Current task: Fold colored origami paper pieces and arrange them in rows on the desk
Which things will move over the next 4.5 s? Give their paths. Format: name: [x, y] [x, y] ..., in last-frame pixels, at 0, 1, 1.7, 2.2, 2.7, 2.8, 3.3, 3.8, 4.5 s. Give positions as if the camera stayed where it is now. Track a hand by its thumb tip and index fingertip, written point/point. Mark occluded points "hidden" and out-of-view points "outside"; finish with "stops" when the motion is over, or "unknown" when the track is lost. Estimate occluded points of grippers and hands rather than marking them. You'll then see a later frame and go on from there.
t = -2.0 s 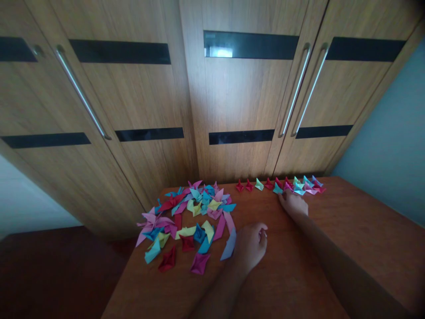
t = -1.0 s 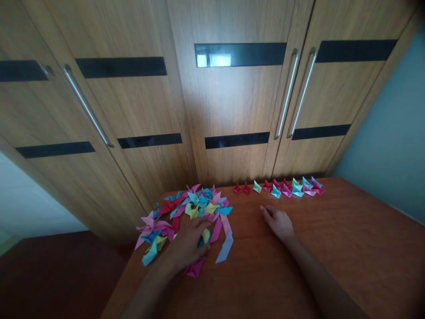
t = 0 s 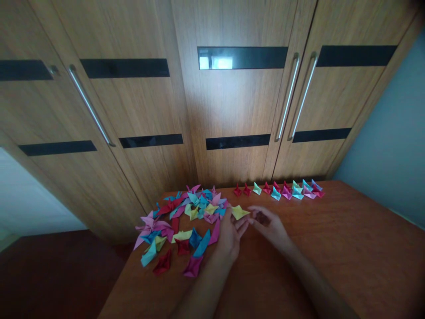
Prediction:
yellow origami boat: [239, 213] [266, 196] stops
blue origami boat: [195, 238] [195, 238] [195, 238] [195, 237] [196, 236] [197, 237] [197, 238] [218, 216] [258, 206]
left hand: [230, 206]/[238, 209] [259, 237]/[263, 240] [248, 234]/[252, 229] unknown
right hand: [250, 221]/[248, 210] [268, 199]/[271, 201] [267, 208]/[270, 213] [255, 217]/[258, 222] [256, 216]/[258, 222] [256, 216]/[259, 222] [256, 216]/[258, 222] [251, 218]/[251, 220] [264, 209]/[264, 211]

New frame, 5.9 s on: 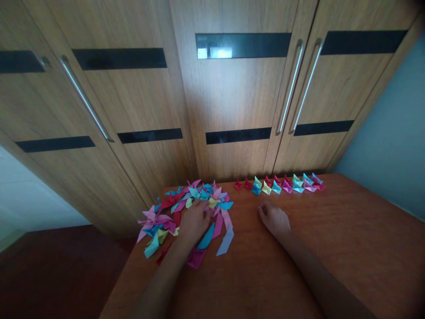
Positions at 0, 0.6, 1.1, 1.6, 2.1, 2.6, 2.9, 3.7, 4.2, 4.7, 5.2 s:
light pink origami boat: [214, 211] [212, 213] [244, 194] [245, 192] [246, 191] stops
yellow origami boat: [213, 202] [213, 202] [213, 202] [213, 202] [213, 202] [213, 202] [213, 202] [235, 195] [247, 199] [249, 197] [245, 195]
left hand: [209, 211]/[213, 207] [206, 213]/[210, 212] [237, 196]/[240, 195] [250, 192]/[247, 192] [251, 191]/[249, 191] [227, 208]/[228, 203] [206, 220]/[207, 214] [229, 202]/[230, 201] [243, 199]/[243, 201] [244, 198]/[244, 199] [244, 207]/[244, 203]
right hand: [260, 207]/[263, 210] [262, 209]/[262, 212] [262, 209]/[262, 211] [262, 208]/[262, 211] [262, 209]/[262, 211] [261, 210]/[260, 212] [251, 221]/[247, 220] [254, 218]/[249, 218] [258, 213]/[253, 213] stops

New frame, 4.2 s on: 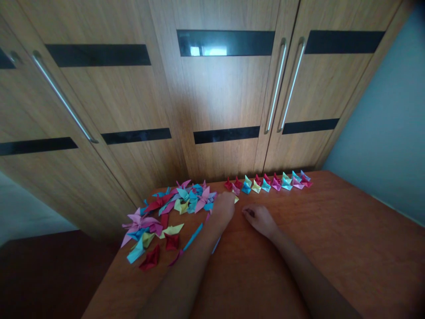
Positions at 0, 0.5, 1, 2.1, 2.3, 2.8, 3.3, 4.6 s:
red origami boat: [150, 259] [150, 259] [150, 259] [174, 237] [217, 226] [247, 213] hidden [243, 194]
left hand: [231, 199]/[232, 201] [233, 198]/[234, 199] [232, 207]/[232, 203] [166, 246]/[169, 238] [209, 233]/[214, 228] [241, 216]/[245, 215] unknown
right hand: [246, 212]/[242, 213] [246, 212]/[242, 213] [246, 212]/[242, 214] [243, 213]/[240, 214] [242, 214]/[237, 212] [252, 207]/[249, 210] [259, 200]/[257, 203] [247, 214]/[243, 217]

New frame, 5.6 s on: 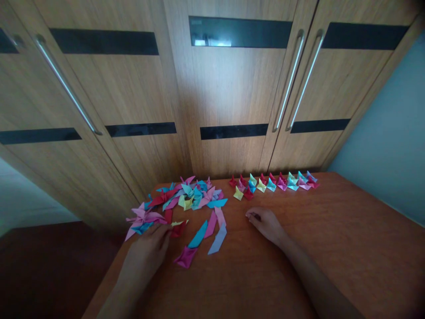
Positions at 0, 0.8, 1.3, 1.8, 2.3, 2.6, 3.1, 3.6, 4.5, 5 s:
red origami boat: [178, 229] [248, 210] [266, 201] [263, 198] [260, 194] stops
magenta origami boat: [186, 257] [186, 257] [186, 257] [186, 257] [186, 257] [186, 257] [185, 255] [185, 257] [247, 209] [278, 203]
left hand: [169, 233]/[174, 230] [242, 212]/[245, 212] [261, 207]/[263, 207] unknown
right hand: [249, 216]/[246, 218] [255, 206]/[253, 210] [273, 198]/[271, 199] [273, 202]/[268, 201] [272, 202]/[268, 202] [264, 208]/[260, 208] [247, 221]/[243, 222] [248, 220]/[243, 222] [253, 210]/[252, 211] [283, 198]/[280, 198]

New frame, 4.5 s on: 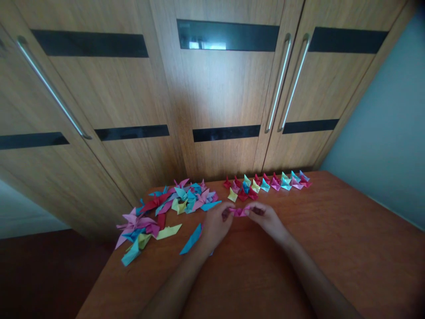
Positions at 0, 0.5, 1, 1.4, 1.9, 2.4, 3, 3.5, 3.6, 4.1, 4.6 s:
magenta origami boat: [239, 212] [270, 204] [267, 200] [265, 197] [263, 193] stops
light turquoise origami boat: [131, 254] [131, 254] [131, 254] [131, 254] [131, 254] [145, 255] [161, 256] [155, 252] [153, 251] [226, 221] [278, 190]
blue origami boat: [133, 235] [133, 235] [133, 235] [133, 235] [133, 235] [152, 232] [173, 228] stops
yellow origami boat: [143, 240] [143, 240] [143, 240] [143, 240] [143, 240] [156, 242] [172, 245] stops
pink origami boat: [152, 229] [152, 229] [152, 229] [152, 229] [152, 229] [152, 229] [179, 219] stops
flat yellow folded paper strip: [169, 231] [169, 231] [169, 231] [169, 231] [169, 231] [169, 231] [184, 230] stops
left hand: [231, 213]/[237, 209] [263, 209]/[267, 210] [271, 199]/[272, 202] [271, 197]/[272, 198] [227, 219]/[231, 217] unknown
right hand: [246, 212]/[245, 213] [276, 198]/[273, 198] [279, 201]/[274, 199] [278, 201]/[274, 200] [264, 206]/[260, 207] [242, 221]/[238, 223] [242, 221]/[238, 224] [242, 221]/[238, 224] [241, 221]/[238, 224] [234, 223]/[232, 219] [276, 195]/[276, 196]

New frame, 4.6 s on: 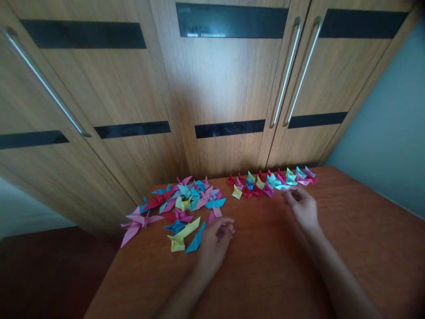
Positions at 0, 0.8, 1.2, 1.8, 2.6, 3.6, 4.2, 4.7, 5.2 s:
blue origami boat: [175, 227] [175, 227] [175, 227] [174, 228] [211, 203] [292, 186] [290, 187] stops
left hand: [231, 225]/[234, 221] [228, 228]/[233, 224] [218, 220]/[224, 214] [162, 233]/[172, 224] [201, 208]/[203, 203] [252, 228]/[259, 226] [253, 230]/[260, 228] [244, 220]/[251, 216] [175, 211]/[175, 205]
right hand: [282, 192]/[282, 193] [282, 194]/[286, 194] [286, 196]/[287, 198] [262, 204]/[262, 209] [256, 208]/[254, 209] [296, 192]/[299, 192] [290, 193]/[295, 192] [273, 195]/[270, 199] [252, 203]/[252, 211]

